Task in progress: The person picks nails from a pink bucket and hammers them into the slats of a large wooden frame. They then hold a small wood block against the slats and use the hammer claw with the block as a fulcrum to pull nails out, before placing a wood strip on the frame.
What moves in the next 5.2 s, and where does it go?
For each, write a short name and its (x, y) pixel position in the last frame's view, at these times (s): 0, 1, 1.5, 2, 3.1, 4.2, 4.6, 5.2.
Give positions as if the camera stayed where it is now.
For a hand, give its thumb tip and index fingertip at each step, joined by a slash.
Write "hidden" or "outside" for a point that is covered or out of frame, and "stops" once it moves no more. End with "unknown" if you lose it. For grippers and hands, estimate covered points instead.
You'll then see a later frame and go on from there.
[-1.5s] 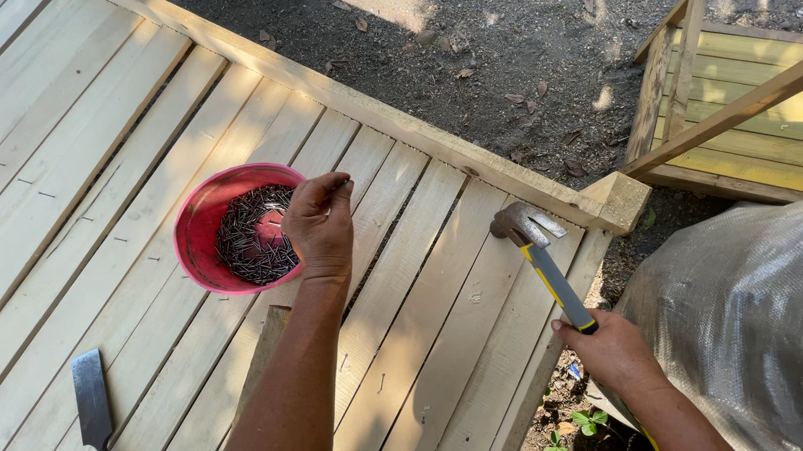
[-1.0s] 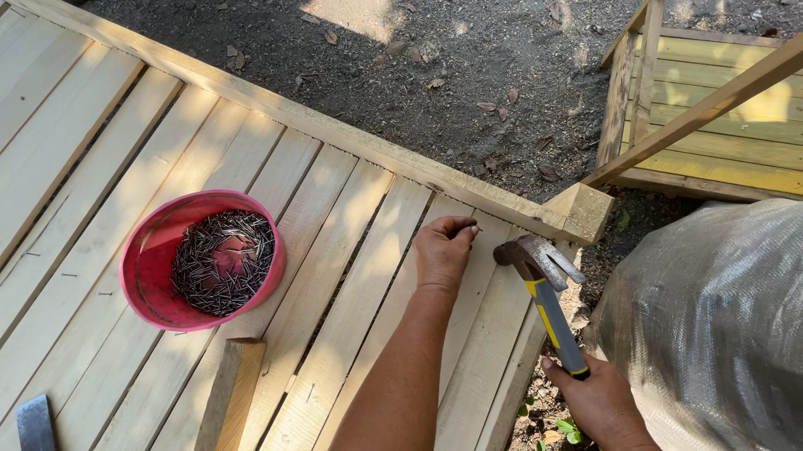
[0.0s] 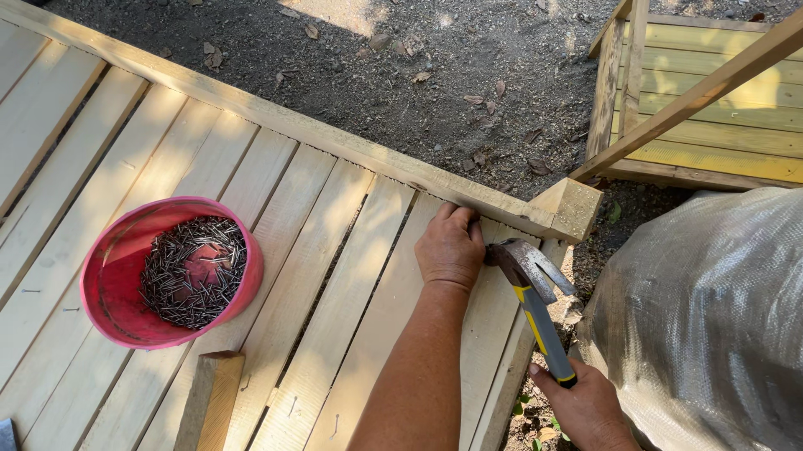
claw hammer with gray and yellow handle: (538, 316) (545, 290) (557, 282) (559, 277) (576, 271) (543, 286) (549, 290) (541, 285)
left hand: (476, 224)/(475, 220) (479, 225)/(481, 225) (481, 225)/(484, 224) (482, 229)/(477, 209) (470, 264)/(481, 258) (472, 263)/(472, 249) (449, 256)/(457, 248) (448, 261)/(457, 248)
right hand: (534, 369)/(553, 397) (542, 342)/(550, 356) (550, 332)/(563, 350) (554, 324)/(567, 326) (565, 315)/(573, 316) (560, 317)/(574, 319) (583, 313)/(592, 313) (577, 317)/(583, 309)

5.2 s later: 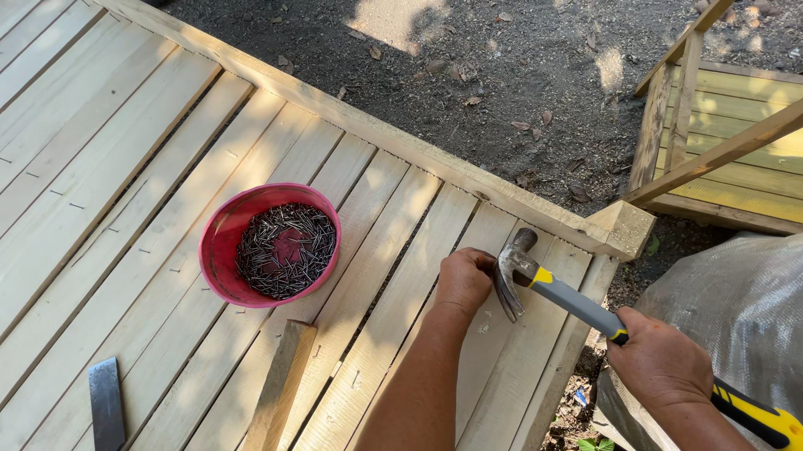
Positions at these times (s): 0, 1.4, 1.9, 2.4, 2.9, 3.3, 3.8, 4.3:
claw hammer with gray and yellow handle: (577, 304) (573, 321) (581, 284) (541, 283) stops
left hand: (488, 272)/(497, 261) (425, 223)/(434, 222) (317, 237)/(315, 227) (309, 219)/(306, 215) (314, 223)/(316, 216) (329, 237)/(327, 231) (311, 222)/(308, 221) (300, 234)/(283, 208)
right hand: (611, 338)/(618, 332) (569, 355)/(581, 354) (583, 327)/(594, 327) (544, 323)/(562, 327) (546, 320)/(564, 325) (544, 321)/(562, 329) stops

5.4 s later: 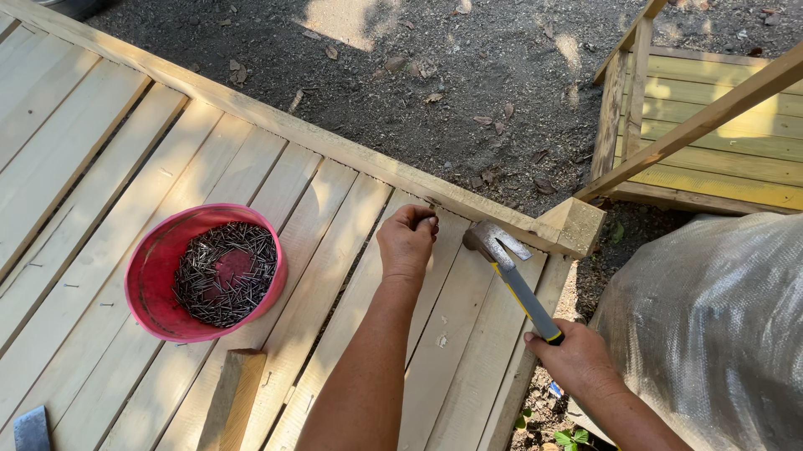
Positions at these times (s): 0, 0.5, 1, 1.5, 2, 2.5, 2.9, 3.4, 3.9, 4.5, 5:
claw hammer with gray and yellow handle: (523, 296) (525, 303) (529, 305) (527, 283) (518, 274) (530, 271) (524, 266) (516, 268) (473, 262) stops
small steel nail: (433, 222) (443, 219) (452, 223) (453, 219) (451, 221) hidden hidden hidden hidden hidden hidden
left hand: (431, 218)/(436, 216) (444, 218)/(443, 215) (454, 225)/(450, 223) (456, 223)/(455, 218) (454, 223)/(453, 225) (445, 250)/(443, 248) (447, 253)/(447, 252) (439, 262)/(449, 251) (278, 250)/(256, 229) (287, 240)/(282, 239) (272, 246)/(253, 233)
right hand: (528, 337)/(542, 345) (525, 341)/(541, 352) (528, 342)/(543, 355) (524, 324)/(536, 336) (520, 316)/(535, 323) (524, 312)/(541, 319) (521, 306)/(537, 312) (520, 311)/(539, 309) (480, 308)/(499, 308) (484, 306)/(501, 312) (482, 308)/(499, 317)

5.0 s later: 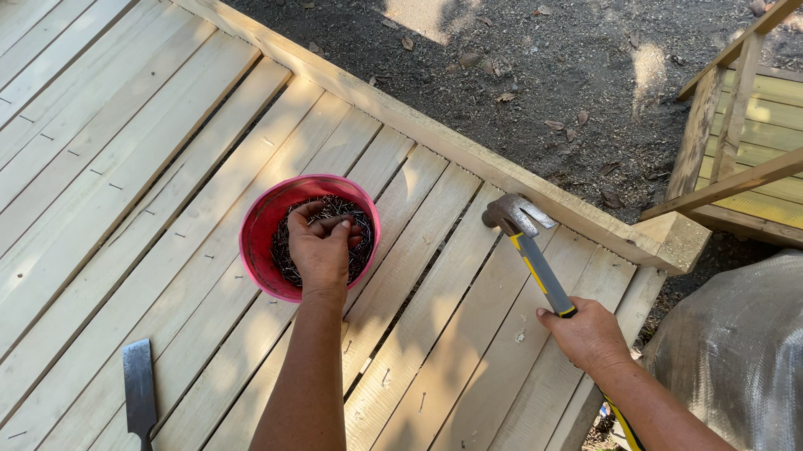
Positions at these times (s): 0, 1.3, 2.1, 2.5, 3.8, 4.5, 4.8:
claw hammer with gray and yellow handle: (540, 269) (552, 280) (561, 281) (547, 259) (556, 247) (521, 258) (524, 257)
small steel nail: (348, 220) (483, 200) (488, 203) (488, 204) hidden hidden hidden
left hand: (343, 224)/(328, 209) (483, 203)/(480, 199) (490, 205)/(490, 203) (486, 206)/(487, 205) (475, 241)/(477, 236) (361, 217)/(357, 203) (365, 248)/(357, 236)
right hand: (539, 313)/(554, 325) (552, 326)/(567, 339) (555, 324)/(570, 339) (545, 300)/(559, 308) (557, 293)/(575, 304) (518, 301)/(534, 306) (521, 297)/(536, 306)

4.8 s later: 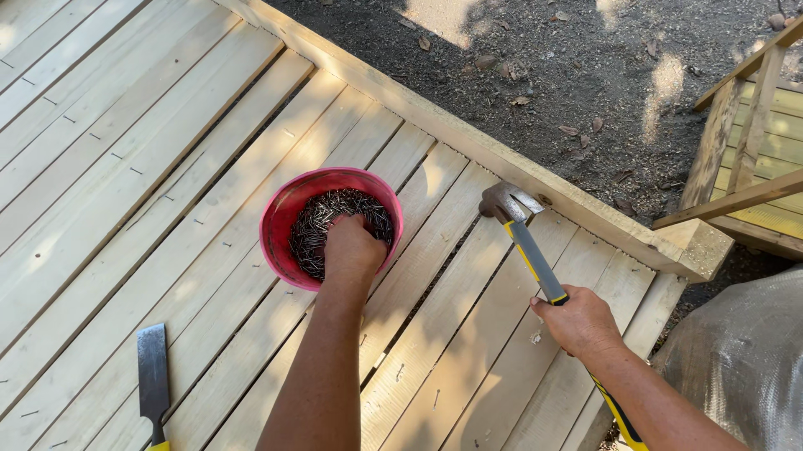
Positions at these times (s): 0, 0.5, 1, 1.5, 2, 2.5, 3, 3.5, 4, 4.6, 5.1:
claw hammer with gray and yellow handle: (536, 261) (538, 259) (537, 259) (553, 270) (546, 274) (548, 279) (552, 278) (551, 279) (548, 253) (549, 227) (546, 219)
small steel nail: hidden hidden hidden (358, 192) (464, 184) (471, 183) (470, 182) (478, 179) (480, 184) hidden hidden
left hand: (377, 245)/(369, 232) (364, 218)/(364, 215) (361, 226)/(353, 204) (358, 192)/(357, 187) (462, 180)/(463, 178) (471, 182)/(469, 180) (472, 182)/(471, 180) (478, 184)/(476, 181) (480, 186)/(479, 183) (469, 188)/(472, 188) (460, 213)/(466, 205)
right hand: (532, 301)/(546, 310) (534, 302)/(548, 310) (533, 301)/(548, 312) (551, 313)/(563, 320) (544, 317)/(559, 330) (546, 321)/(559, 340) (548, 319)/(562, 333) (547, 319)/(563, 337) (541, 292)/(555, 303) (545, 268)/(564, 281) (539, 267)/(556, 279)

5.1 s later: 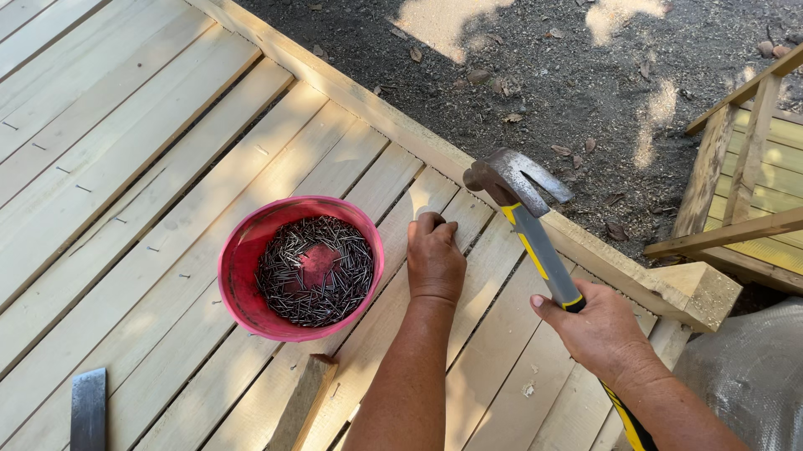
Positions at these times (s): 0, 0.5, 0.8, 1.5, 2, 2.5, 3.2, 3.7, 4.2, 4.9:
claw hammer with gray and yellow handle: (540, 248) (514, 257) (509, 266) (511, 267) (511, 266) (511, 266) (508, 273) (509, 282) (510, 288) (516, 242)
small steel nail: hidden hidden hidden hidden hidden (341, 234) (386, 200) (441, 194) (446, 187) (445, 187)
left hand: (449, 237)/(456, 228) (434, 225)/(434, 215) (363, 247)/(348, 221) (345, 233)/(345, 228) (369, 268)/(364, 259) (341, 239)/(340, 222) (386, 200)/(387, 193) (443, 190)/(439, 185) stops
right hand: (532, 300)/(549, 312) (517, 303)/(536, 312) (511, 314)/(527, 317) (512, 314)/(528, 312) (513, 316)/(530, 318) (514, 316)/(527, 322) (509, 322)/(525, 319) (511, 329)/(526, 340) (510, 333)/(527, 349) (509, 287)/(526, 295)

